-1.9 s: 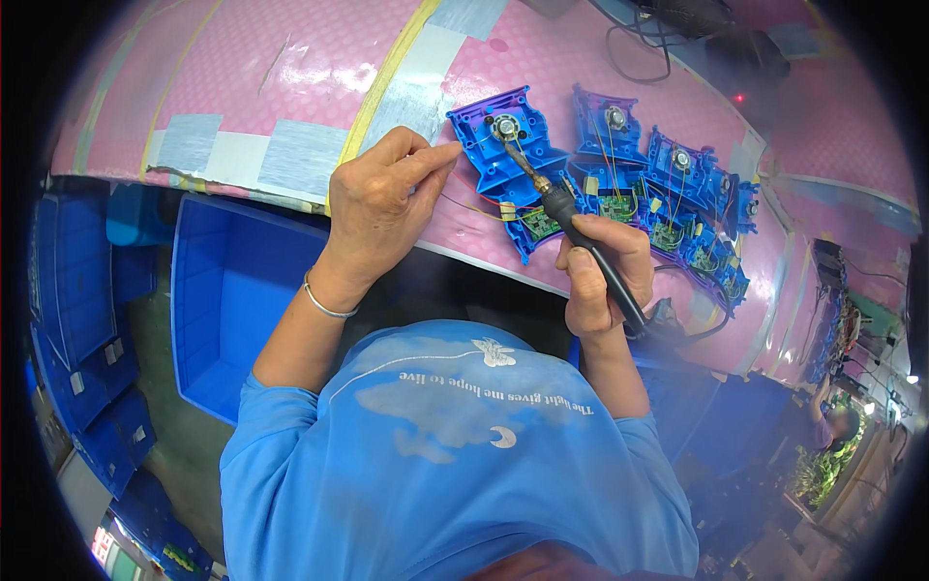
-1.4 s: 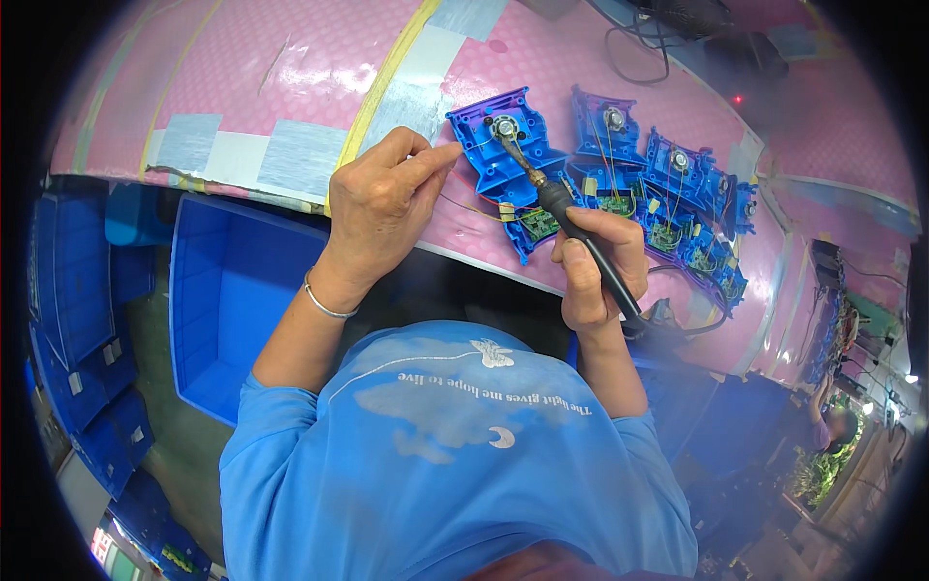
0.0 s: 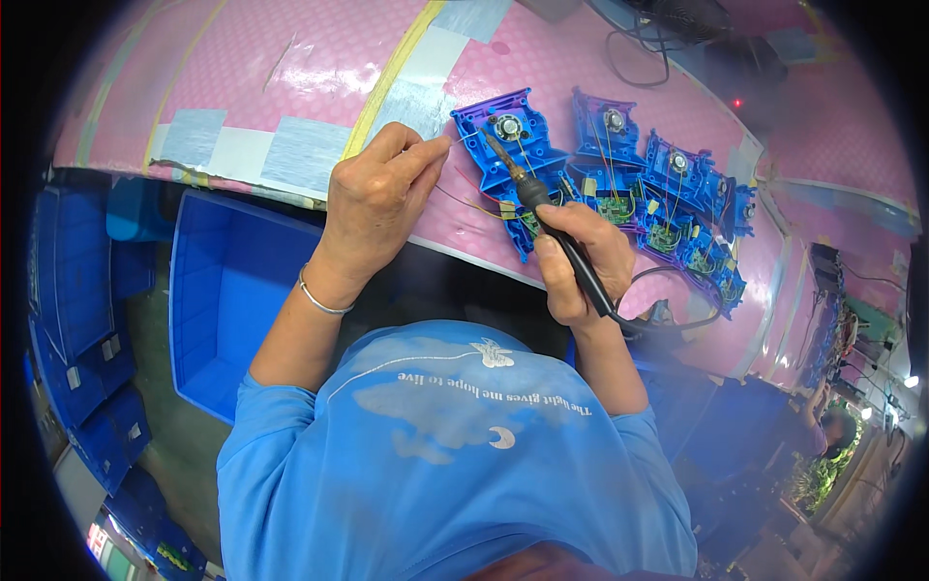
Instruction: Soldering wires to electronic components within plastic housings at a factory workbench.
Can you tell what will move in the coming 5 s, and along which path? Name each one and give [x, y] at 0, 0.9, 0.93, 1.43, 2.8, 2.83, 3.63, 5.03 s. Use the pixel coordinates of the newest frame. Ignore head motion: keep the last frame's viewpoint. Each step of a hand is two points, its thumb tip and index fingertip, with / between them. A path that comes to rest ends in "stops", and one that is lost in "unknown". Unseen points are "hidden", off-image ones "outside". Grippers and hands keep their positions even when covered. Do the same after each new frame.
black soldering iron: [547, 216] [545, 213] [545, 213] [548, 213] [548, 206] [548, 206] [565, 217] [594, 227]
left hand: [443, 160]/[445, 146] [450, 149]/[455, 133] [450, 148]/[455, 131] [428, 202]/[459, 188] [455, 154]/[473, 140] [456, 155]/[473, 140] [455, 154]/[473, 140] [471, 163]/[492, 151]
right hand: [543, 239]/[545, 208] [541, 227]/[543, 197] [541, 228]/[543, 197] [546, 232]/[550, 200] [541, 221]/[548, 194] [541, 221]/[548, 193] [560, 237]/[569, 201] [597, 253]/[607, 219]

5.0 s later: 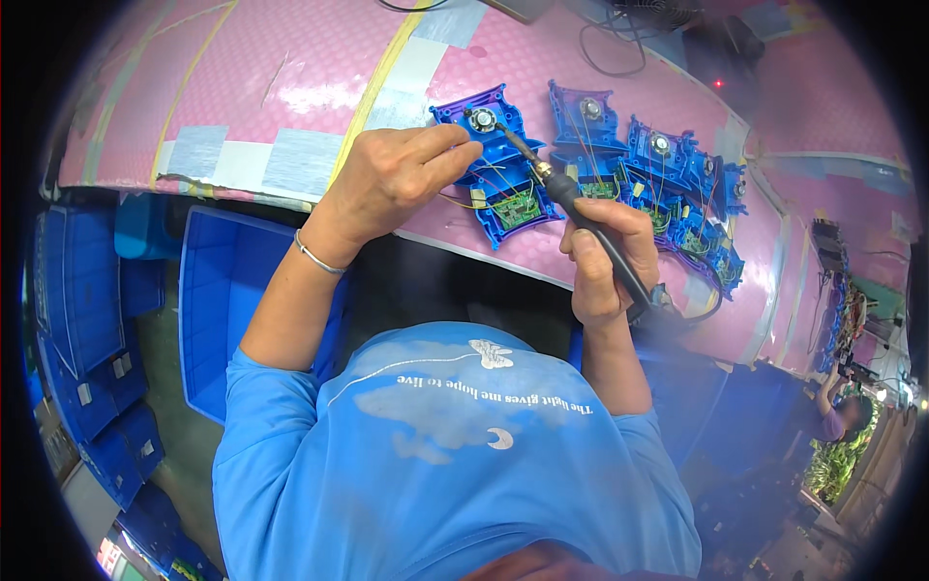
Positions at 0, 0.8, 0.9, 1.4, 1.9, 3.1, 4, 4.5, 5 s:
black soldering iron: [576, 209] [551, 194] [551, 193] [566, 201] [577, 203] [692, 265] [638, 199] [582, 211] [584, 249]
blue two-part wired plastic housing: [495, 166] [495, 166] [495, 166] [495, 166] [495, 166] [504, 138] [300, 101] stops
blue two-part wired plastic housing: [588, 150] [588, 150] [588, 150] [588, 150] [588, 150] [588, 150] [591, 151] [521, 187] [517, 192]
left hand: [456, 160]/[474, 147] [452, 160]/[469, 142] [453, 160]/[469, 142] [450, 159]/[471, 142] [451, 156]/[472, 140] [447, 142]/[469, 141] [527, 162]/[564, 141] [483, 228]/[501, 194] [465, 173]/[475, 148]
right hand: [581, 235]/[588, 201] [552, 210]/[550, 181] [550, 211]/[549, 180] [566, 226]/[573, 193] [574, 224]/[583, 191] [696, 286]/[707, 257] [618, 206]/[635, 176] [569, 225]/[573, 201] [566, 271]/[573, 242]

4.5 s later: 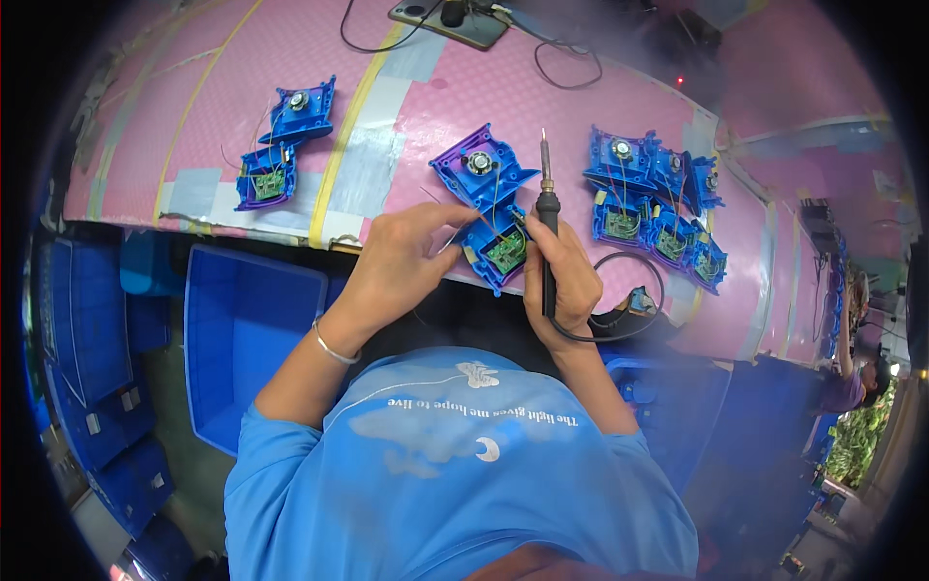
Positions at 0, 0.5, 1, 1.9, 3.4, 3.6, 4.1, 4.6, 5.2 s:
black soldering iron: [549, 224] [549, 258] [539, 252] [532, 239] [518, 232] [519, 232] [521, 232] [525, 230] [552, 239]
left hand: [456, 250]/[470, 216] [433, 199]/[440, 175] [426, 198]/[420, 181] [432, 206]/[425, 202] [425, 201]/[416, 195] [426, 199]/[417, 194] [417, 189]/[410, 167] [418, 217]/[424, 198] [428, 210]/[444, 194]
right hand: [539, 239]/[537, 215] [535, 282]/[537, 252] [532, 275]/[539, 243] [528, 262]/[527, 228] [513, 247]/[506, 220] [514, 248]/[507, 218] [516, 249]/[509, 219] [522, 251]/[519, 223] [538, 244]/[532, 218]

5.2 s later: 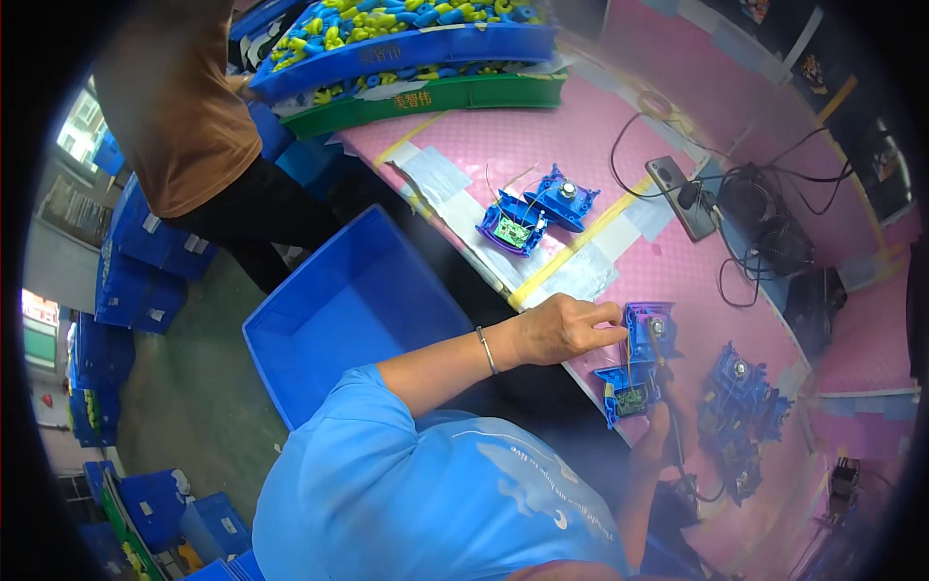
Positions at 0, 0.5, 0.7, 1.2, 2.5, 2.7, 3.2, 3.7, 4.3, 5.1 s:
black soldering iron: [668, 407] [658, 393] [656, 391] [657, 389] [657, 389] [656, 388] [656, 388] [659, 390] [662, 400] [666, 404]

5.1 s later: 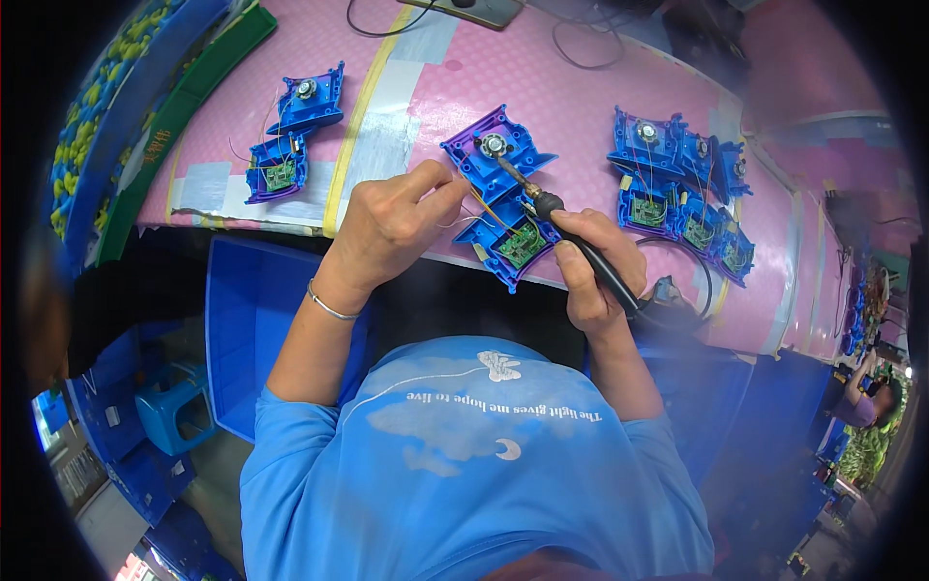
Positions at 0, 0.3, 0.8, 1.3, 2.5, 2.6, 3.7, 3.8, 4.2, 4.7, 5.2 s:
black soldering iron: [568, 228] [569, 226] [564, 220] [566, 225] [569, 225] [569, 225] [610, 228] [612, 228] [683, 267] [700, 250] [665, 211]
blue two-part wired plastic housing: [504, 198] [504, 198] [504, 198] [504, 198] [504, 198] [504, 198] [503, 196] [504, 196] [477, 166] [365, 130] [365, 130]
left hand: [451, 206]/[462, 187] [461, 208]/[473, 191] [472, 187]/[484, 174] [472, 192]/[484, 175] [470, 191]/[484, 174] [470, 192]/[483, 174] [460, 236]/[472, 209] [462, 240]/[477, 211] [432, 166]/[464, 157] [424, 227]/[461, 223] [596, 166]/[609, 147]
right hand: [564, 249]/[560, 215] [566, 247]/[562, 213] [557, 237]/[558, 208] [563, 248]/[557, 214] [566, 245]/[562, 219] [566, 245]/[562, 218] [599, 249]/[602, 221] [603, 251]/[605, 222] [661, 271]/[667, 239] [687, 258]/[694, 232] [611, 226]/[663, 195]

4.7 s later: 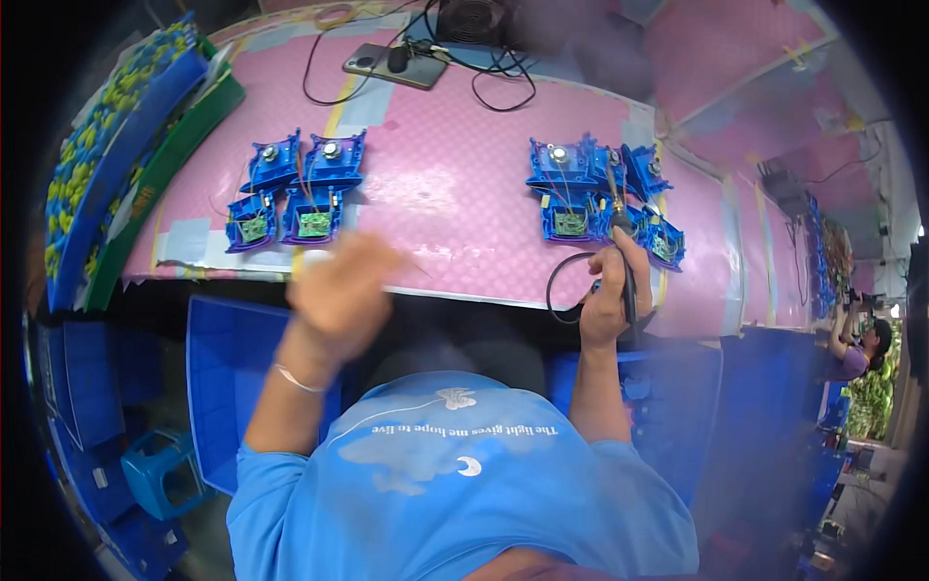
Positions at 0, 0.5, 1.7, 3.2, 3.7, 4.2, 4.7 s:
black soldering iron: [623, 244] [586, 220] [506, 245] [490, 240] stops
blue two-part wired plastic housing: [562, 190] [558, 188] [441, 227] stops
left hand: [372, 258]/[399, 249] [523, 195]/[532, 176] [395, 206]/[397, 180] [407, 227]/[400, 227] stops
right hand: [612, 255]/[613, 230] [541, 244]/[581, 205] [510, 265]/[508, 232] [487, 260]/[487, 230] [485, 257]/[484, 228] stops

